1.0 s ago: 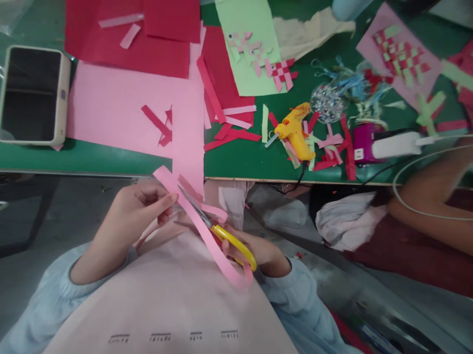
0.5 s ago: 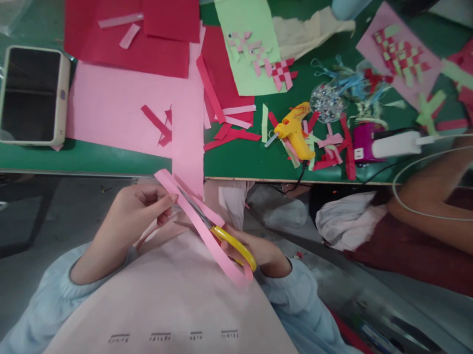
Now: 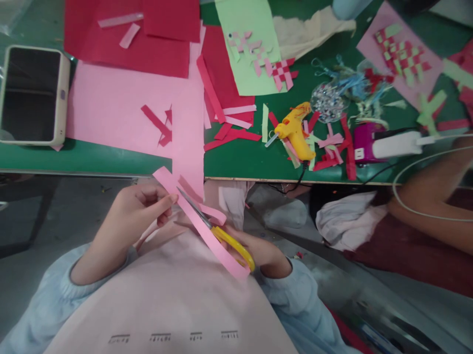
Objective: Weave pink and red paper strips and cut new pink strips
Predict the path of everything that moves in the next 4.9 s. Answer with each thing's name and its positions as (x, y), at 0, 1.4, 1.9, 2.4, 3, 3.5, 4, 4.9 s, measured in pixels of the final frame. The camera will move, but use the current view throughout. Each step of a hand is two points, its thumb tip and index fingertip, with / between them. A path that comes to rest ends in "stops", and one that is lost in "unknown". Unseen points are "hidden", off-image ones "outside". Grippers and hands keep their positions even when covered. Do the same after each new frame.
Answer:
long pink paper strip: (205, 232) (203, 232) (205, 236) (208, 241) stops
right hand: (213, 248)/(204, 244) (211, 235)/(196, 237) (214, 248)/(212, 253) (214, 246)/(210, 253) (215, 249)/(195, 240) (213, 247)/(207, 253) unknown

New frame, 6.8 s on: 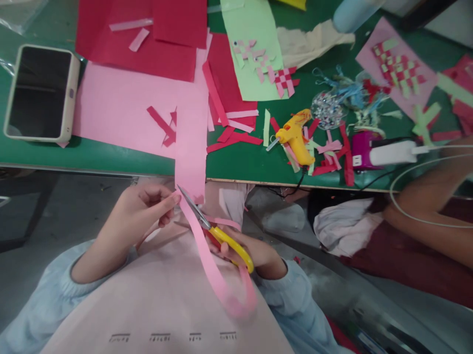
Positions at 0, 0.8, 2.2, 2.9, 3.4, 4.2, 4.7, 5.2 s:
scissors with yellow and red handles: hidden hidden (213, 228) (213, 228) (213, 229) (211, 227) (210, 222) (224, 189)
long pink paper strip: (205, 252) (207, 250) (204, 257) (206, 258) (206, 258) (206, 251) (204, 249) (211, 216)
narrow pink paper strip: (225, 222) (226, 222) (227, 222) (228, 222) (228, 223) (228, 222) (227, 214) (244, 234)
left hand: (180, 196)/(171, 215) (180, 197)/(169, 216) (181, 196)/(169, 215) (181, 196)/(169, 217) (182, 196)/(168, 216) (183, 196)/(170, 216) (182, 187)/(167, 209) (179, 140)/(170, 157)

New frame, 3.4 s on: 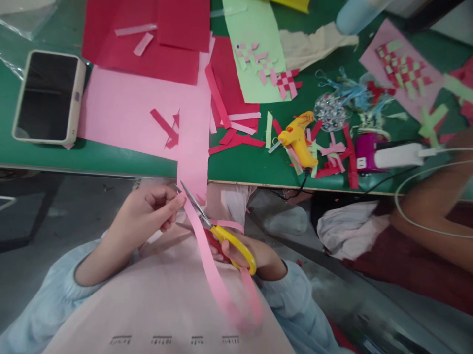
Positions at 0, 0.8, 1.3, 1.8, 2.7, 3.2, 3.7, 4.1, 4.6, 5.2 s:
scissors with yellow and red handles: (215, 231) (213, 230) (212, 225) (226, 192) (249, 137) (229, 128) (230, 133) stops
long pink paper strip: (208, 261) (207, 253) (206, 251) (213, 219) (181, 129) (179, 122) (182, 129) (185, 144) (174, 155) (172, 141)
narrow pink paper strip: (230, 225) (230, 224) (229, 215) (254, 225) (167, 53) (155, 29) (176, 54) (187, 72) (204, 87) (215, 114)
left hand: (184, 198)/(170, 218) (185, 198)/(172, 218) (184, 189)/(169, 211) (182, 142)/(173, 160) (150, 86)/(150, 101) (149, 86)/(150, 95) (153, 95)/(156, 103) (155, 109)/(156, 109) (168, 119)/(161, 134) (155, 103)/(149, 119)
right hand: (221, 247)/(206, 246) (217, 249)/(201, 242) (213, 223)/(205, 240) unknown

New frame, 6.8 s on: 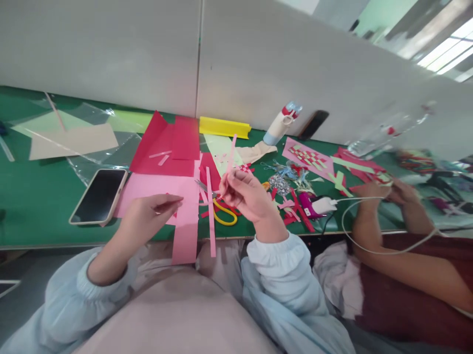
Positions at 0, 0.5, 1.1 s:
long pink paper strip: (230, 165) (181, 235) (180, 241)
left hand: (182, 205)/(181, 201) (184, 219)/(176, 201) (179, 229)/(189, 226)
right hand: (224, 174)/(225, 186) (185, 225)/(188, 235) (178, 239)/(177, 246)

